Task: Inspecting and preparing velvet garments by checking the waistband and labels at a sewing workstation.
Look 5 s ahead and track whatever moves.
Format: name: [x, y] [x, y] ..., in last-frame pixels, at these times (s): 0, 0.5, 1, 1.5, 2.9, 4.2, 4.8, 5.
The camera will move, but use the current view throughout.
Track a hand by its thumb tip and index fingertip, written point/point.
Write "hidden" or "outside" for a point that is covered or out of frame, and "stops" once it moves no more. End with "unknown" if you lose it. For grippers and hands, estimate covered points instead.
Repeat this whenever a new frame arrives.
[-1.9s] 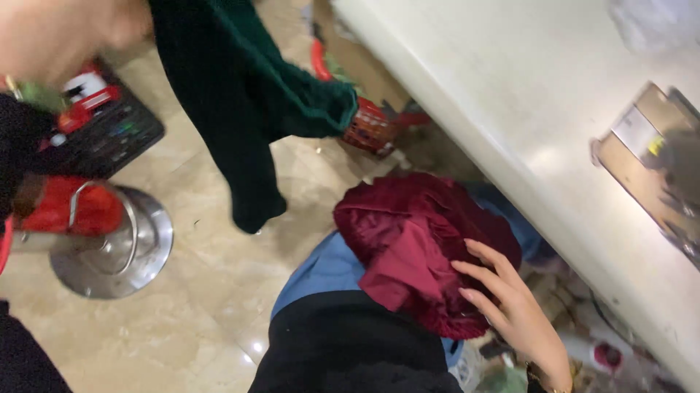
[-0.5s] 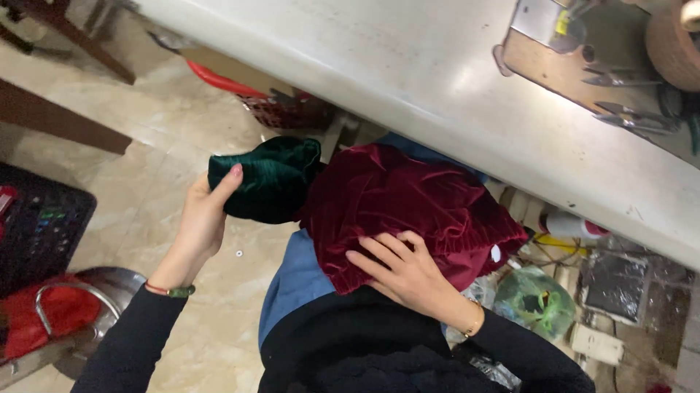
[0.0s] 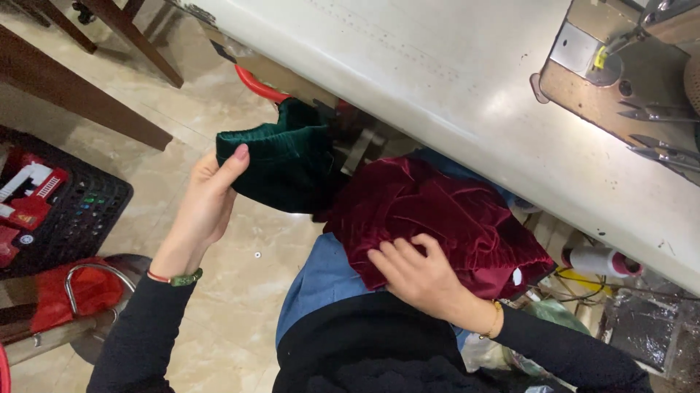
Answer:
dark green velvet pants: [282, 164] [322, 174] [322, 205] [282, 221] [464, 233] [446, 209] [421, 201] [408, 202]
burgundy velvet pants: [427, 227] [409, 264] [400, 271] [356, 288] [444, 308] [419, 265] [399, 250] [397, 253]
left hand: [247, 148]/[264, 146] [330, 189]/[334, 203] [307, 292]/[321, 259] [108, 294]/[119, 279] [266, 288]/[264, 253] [318, 239]/[293, 233] [319, 217]/[313, 186] [316, 231]/[318, 194]
right hand: [392, 260]/[374, 248] [364, 256]/[337, 241] [364, 213]/[339, 200] [377, 177]/[385, 165] [593, 350]/[661, 328] [527, 283]/[538, 281] [512, 239]/[519, 239] [508, 241]/[516, 236]

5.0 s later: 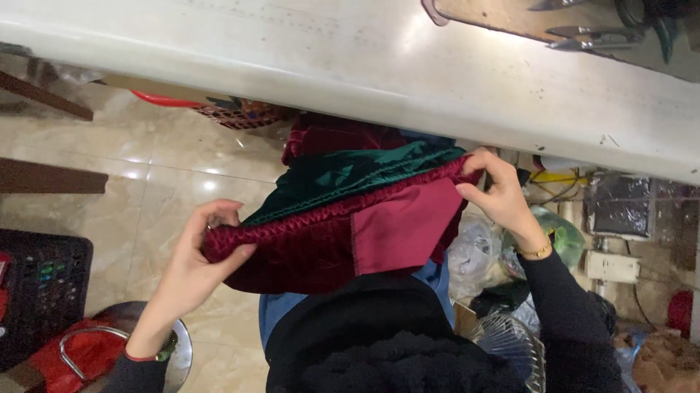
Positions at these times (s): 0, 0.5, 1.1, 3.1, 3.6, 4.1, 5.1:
dark green velvet pants: [339, 181] [346, 194] [339, 187] hidden hidden hidden hidden
burgundy velvet pants: [345, 238] [357, 244] [336, 244] [349, 219] [366, 210] [364, 219] [381, 219]
left hand: [250, 247]/[237, 208] [267, 281]/[260, 266] [229, 256]/[185, 231] unknown
right hand: [454, 185]/[463, 176] [439, 198]/[446, 196] [444, 192]/[469, 163] [416, 216]/[424, 185] [453, 193]/[442, 181] [418, 253]/[419, 247] [476, 253]/[482, 262]

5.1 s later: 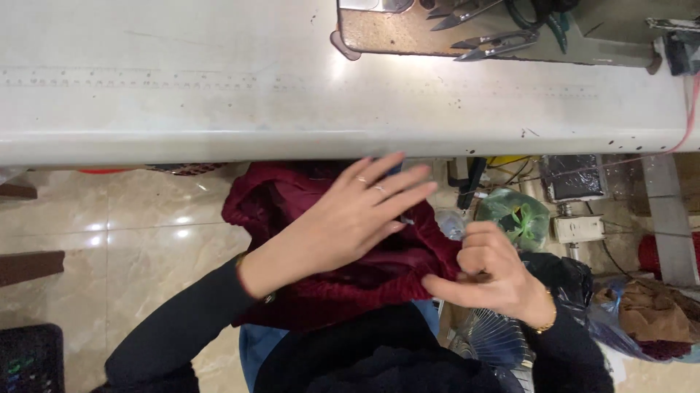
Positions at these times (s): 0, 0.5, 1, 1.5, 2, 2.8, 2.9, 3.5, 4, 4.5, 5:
burgundy velvet pants: [334, 251] [332, 244] [334, 237] [332, 235] [334, 235] [334, 229] [332, 232] [337, 226] [332, 227] [332, 226] [331, 232]
left hand: [398, 224]/[430, 186] [389, 183]/[393, 195] [393, 192]/[394, 207] [394, 199]/[401, 206] [393, 199]/[404, 213] [406, 224]/[386, 200] [399, 211]/[388, 202] [402, 203]/[373, 217] [367, 191]/[328, 207] [380, 200]/[378, 249] [387, 199]/[393, 207]
right hand: [429, 264]/[433, 274] [438, 196]/[431, 183] [423, 186]/[410, 186] [420, 188]/[410, 212] [409, 192]/[413, 214] [412, 202]/[408, 201] [408, 206]/[408, 200] [412, 208]/[401, 211] [398, 217]/[396, 219] [415, 210]/[402, 220] [412, 204]/[414, 195]

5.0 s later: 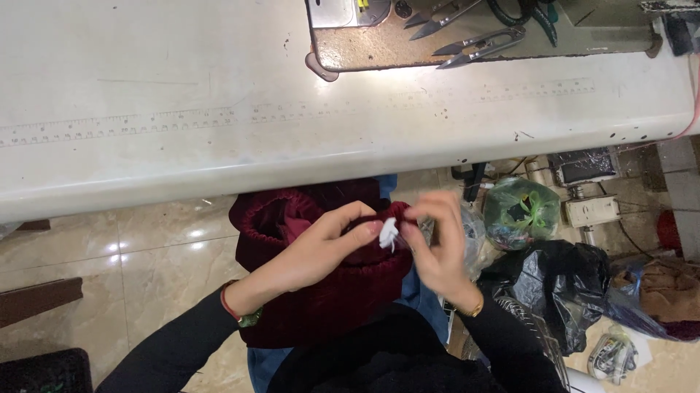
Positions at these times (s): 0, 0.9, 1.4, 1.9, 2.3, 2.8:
left hand: [376, 227]/[384, 232] [394, 258]/[384, 250] [394, 230]/[389, 229] [401, 230]/[398, 229] [393, 232]/[388, 232] [394, 224]/[400, 226]
right hand: [403, 228]/[405, 217] [428, 238]/[416, 255] [448, 220]/[453, 211] [408, 224]/[415, 230] [466, 204]/[463, 222] [448, 204]/[419, 184]

